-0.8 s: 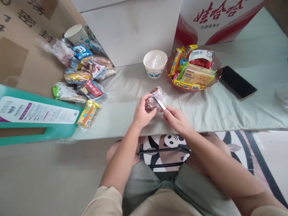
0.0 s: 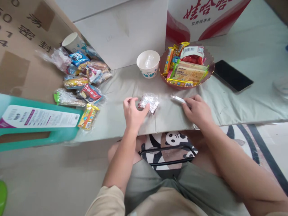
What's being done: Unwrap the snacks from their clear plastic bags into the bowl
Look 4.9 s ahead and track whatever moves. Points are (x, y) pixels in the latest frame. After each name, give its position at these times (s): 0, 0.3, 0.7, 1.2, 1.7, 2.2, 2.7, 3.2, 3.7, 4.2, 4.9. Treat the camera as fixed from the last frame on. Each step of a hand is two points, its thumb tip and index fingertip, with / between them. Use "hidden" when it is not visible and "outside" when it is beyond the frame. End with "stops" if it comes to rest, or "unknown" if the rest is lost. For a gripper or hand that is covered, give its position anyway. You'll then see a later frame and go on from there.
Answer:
white utility knife: (182, 101) (188, 104) stops
brown snack packet: (148, 104) (148, 105) (146, 109) (148, 109) (151, 107) (150, 107) (150, 110) (154, 102) (147, 108) (146, 111) (149, 108)
clear plastic wrap: (149, 102) (149, 103) (144, 107) (146, 107) (148, 105) (149, 106) (150, 109) (155, 102) (145, 110) (143, 112) (142, 110)
left hand: (149, 105)/(140, 101) (148, 107)/(145, 101) (138, 108)/(135, 99) (135, 107)/(132, 96) (134, 107)/(130, 97) (135, 105)/(132, 94) (135, 105)/(138, 105) (140, 99)/(143, 100) (134, 113)/(137, 112) (127, 104)/(123, 103) (132, 104)/(131, 105)
right hand: (182, 104)/(180, 102) (174, 106)/(172, 101) (152, 113)/(149, 99) (157, 110)/(155, 104) (167, 101)/(167, 102) (168, 106)/(166, 99) (171, 111)/(171, 113) (174, 106)/(175, 108) (165, 128)/(163, 130) (158, 114)/(150, 105) (150, 117)/(150, 104)

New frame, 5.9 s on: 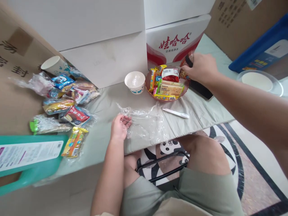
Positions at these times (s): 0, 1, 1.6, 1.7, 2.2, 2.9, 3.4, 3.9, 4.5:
brown snack packet: (186, 65) hidden (183, 84) stops
clear plastic wrap: (144, 122) (140, 126) (136, 124) (139, 124) (145, 126) (150, 124) stops
left hand: (124, 115)/(122, 118) (121, 117)/(120, 120) (123, 120)/(120, 119) (121, 118)/(117, 118) (125, 124)/(124, 120) (129, 124)/(126, 116) (126, 120)/(122, 123) (126, 121)/(123, 116) (127, 115)/(124, 114)
right hand: (181, 70)/(187, 68) (152, 90)/(152, 84) (156, 126)/(154, 123) (159, 134)/(162, 115) (164, 117)/(163, 117) (170, 111)/(171, 112) (172, 113)/(175, 115) (170, 114)/(170, 109) (168, 116)/(172, 112)

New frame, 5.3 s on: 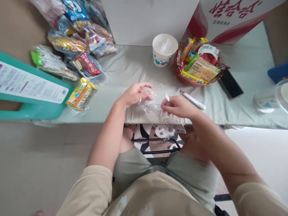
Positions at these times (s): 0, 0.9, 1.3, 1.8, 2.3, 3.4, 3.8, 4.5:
clear plastic wrap: (159, 112) (168, 103) (166, 105) (164, 95) (168, 101) (165, 84) (169, 24) hidden
left hand: (153, 90)/(153, 88) (159, 96)/(161, 96) (156, 96)/(155, 92) (162, 100)/(162, 97) (157, 92)/(158, 98) (166, 82)/(159, 83) (163, 35)/(166, 30) (161, 54)/(163, 52)
right hand: (160, 109)/(162, 109) (180, 96)/(179, 99) (176, 98)/(180, 85) (172, 98)/(171, 98) (186, 94)/(178, 100) (178, 95)/(177, 91) (173, 96)/(170, 99) (167, 100)/(163, 103)

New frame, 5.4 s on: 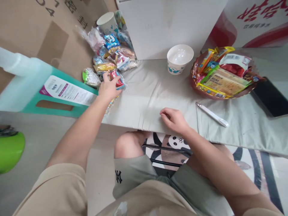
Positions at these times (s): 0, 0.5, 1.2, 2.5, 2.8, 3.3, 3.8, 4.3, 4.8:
white utility knife: (212, 115) (212, 115) (212, 115) (190, 114) (191, 113) (185, 109) (194, 109) (217, 115) (217, 115)
clear plastic wrap: (117, 81) (138, 90) (176, 106) (175, 105) (177, 105) (177, 104) (162, 93) (174, 109) (175, 110)
blue biscuit packet: hidden hidden (176, 106) (175, 105) (176, 103) (176, 103) (161, 93) (172, 108) (174, 110)
red and white snack packet: (117, 80) hidden hidden hidden hidden hidden hidden hidden (172, 117)
right hand: (162, 115)/(160, 117) (164, 117)/(161, 118) (183, 107)/(184, 98) (192, 115)/(188, 114) (190, 115)/(186, 111) (182, 113)/(181, 118) (192, 113)/(190, 114) (191, 115)/(190, 102) (208, 114)/(202, 115)

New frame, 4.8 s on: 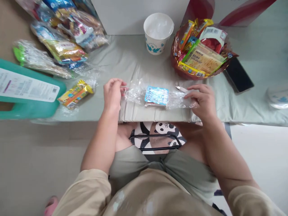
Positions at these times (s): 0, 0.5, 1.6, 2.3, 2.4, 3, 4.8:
clear plastic wrap: (158, 97) (157, 93) (152, 103) (152, 94) (154, 96) (153, 102) (160, 101)
blue biscuit packet: (157, 95) (155, 95) (154, 95) (161, 87) (166, 87) (218, 5) (195, 2)
red and white snack packet: (155, 104) (154, 105) (153, 105) (161, 94) (165, 93) (200, 23) (190, 37)
left hand: (123, 81)/(124, 82) (132, 74)/(130, 80) (121, 84)/(120, 92) (132, 85)/(129, 89) (132, 85)/(129, 89) (131, 82)/(127, 86) (138, 79)/(134, 83)
right hand: (190, 97)/(183, 99) (188, 89)/(185, 89) (168, 99)/(163, 94) (163, 96)/(160, 87) (166, 94)/(162, 87) (209, 23)/(211, 18) (192, 15)/(202, 9)

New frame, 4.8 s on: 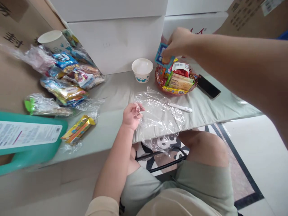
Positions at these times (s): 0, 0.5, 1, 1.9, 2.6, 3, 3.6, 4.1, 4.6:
clear plastic wrap: (158, 119) (157, 120) (157, 117) (151, 118) (150, 118) (147, 117) (154, 118) (162, 113) (162, 120)
blue biscuit packet: (164, 56) hidden hidden (196, 74) (196, 75) stops
left hand: (137, 105)/(134, 110) (136, 106)/(133, 110) (137, 105)/(134, 109) (130, 106)/(128, 110) (131, 105)/(129, 109) (129, 103)/(126, 104) (126, 113)/(123, 110) (144, 126)/(149, 121) (146, 133)/(146, 119)

